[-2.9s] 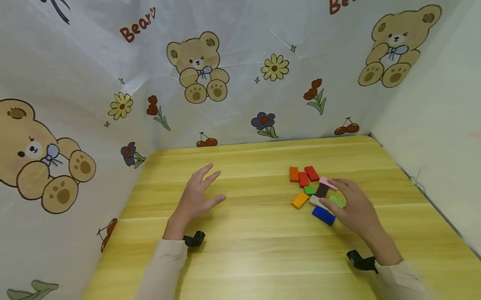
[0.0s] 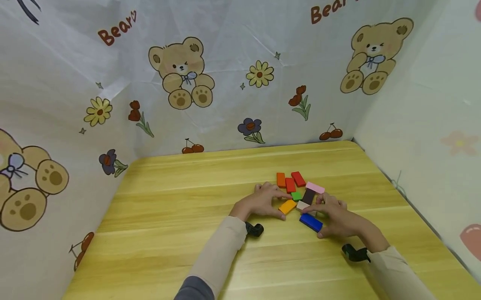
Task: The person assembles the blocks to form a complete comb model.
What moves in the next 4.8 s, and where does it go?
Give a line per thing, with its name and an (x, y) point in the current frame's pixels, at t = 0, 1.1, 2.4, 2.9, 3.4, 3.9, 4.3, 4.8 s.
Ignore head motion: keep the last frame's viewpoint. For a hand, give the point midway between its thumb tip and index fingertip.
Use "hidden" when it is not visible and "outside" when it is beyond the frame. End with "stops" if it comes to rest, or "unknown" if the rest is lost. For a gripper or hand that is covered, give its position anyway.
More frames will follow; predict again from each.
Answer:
yellow-orange block: (287, 206) (283, 201) (233, 181) (221, 181) (214, 181) stops
blue block: (311, 223) (306, 222) (267, 201) (245, 197) (231, 201) (223, 203) (218, 203) (217, 203)
left hand: (294, 210) (288, 204) (238, 184) (226, 183) (219, 183) stops
right hand: (313, 226) (308, 226) (268, 204) (245, 201) (232, 203) (223, 206) (218, 205) (217, 205)

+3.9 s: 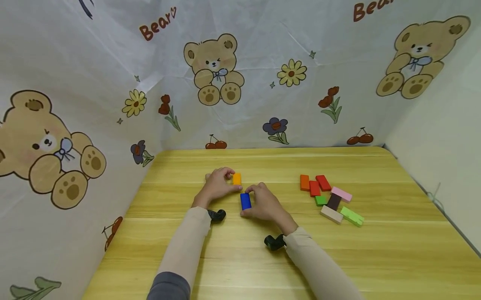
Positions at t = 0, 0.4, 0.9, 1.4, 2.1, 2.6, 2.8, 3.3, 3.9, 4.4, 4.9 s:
left hand: (241, 181) (243, 182) (243, 183) (243, 183) (242, 182) (243, 183) (241, 182) (241, 187) (242, 194) stops
right hand: (246, 204) (241, 203) (240, 203) (242, 203) (243, 203) (243, 200) (243, 200) (247, 197) (265, 195) (286, 197) (312, 198)

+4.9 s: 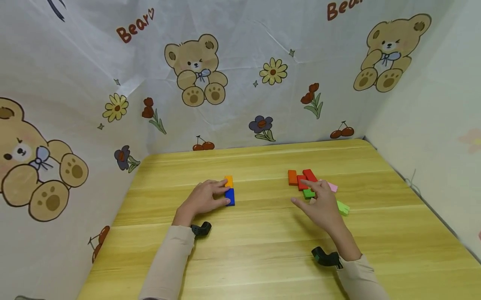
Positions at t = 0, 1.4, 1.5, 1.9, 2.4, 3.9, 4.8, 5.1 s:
long lime-green block: (341, 207) (341, 207) (341, 207) (341, 207) (338, 206) (327, 190) (285, 189) (268, 195)
right hand: (299, 192) (344, 208) (343, 207) (342, 207) (340, 209) (329, 193) (286, 193) (269, 198)

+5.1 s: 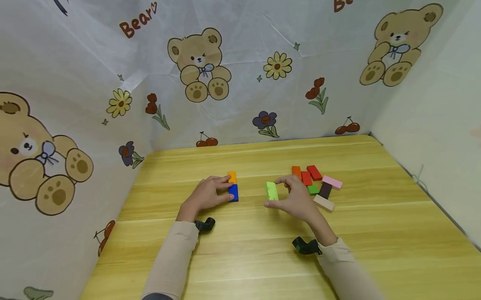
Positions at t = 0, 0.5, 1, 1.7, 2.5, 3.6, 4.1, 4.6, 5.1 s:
long lime-green block: (272, 191) (249, 201) (237, 209) (235, 208) (234, 206) (233, 202) stops
right hand: (273, 195) (250, 204) (238, 212) (236, 211) (233, 208) (232, 204) (238, 201) (258, 189) (289, 180)

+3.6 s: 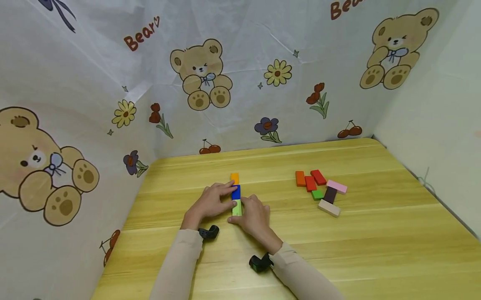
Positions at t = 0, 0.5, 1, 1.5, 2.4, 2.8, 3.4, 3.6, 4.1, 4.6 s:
right hand: (236, 210) (241, 206) (261, 195) (292, 184) (318, 187) (322, 192) (321, 194) (320, 194) (318, 195) (316, 194)

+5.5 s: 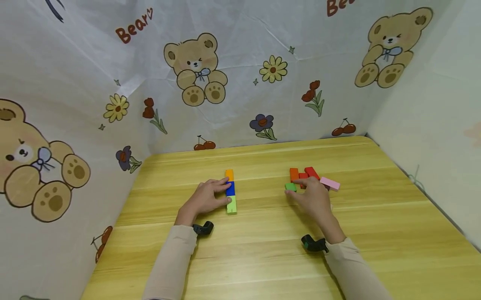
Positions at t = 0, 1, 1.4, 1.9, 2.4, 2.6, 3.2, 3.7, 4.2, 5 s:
small green block: (291, 187) (264, 192) (252, 198) (242, 204) (235, 214) (233, 216) stops
right hand: (293, 188) (266, 194) (254, 200) (244, 206) (235, 216) (234, 217) (234, 218) (235, 219) (234, 218) (237, 214)

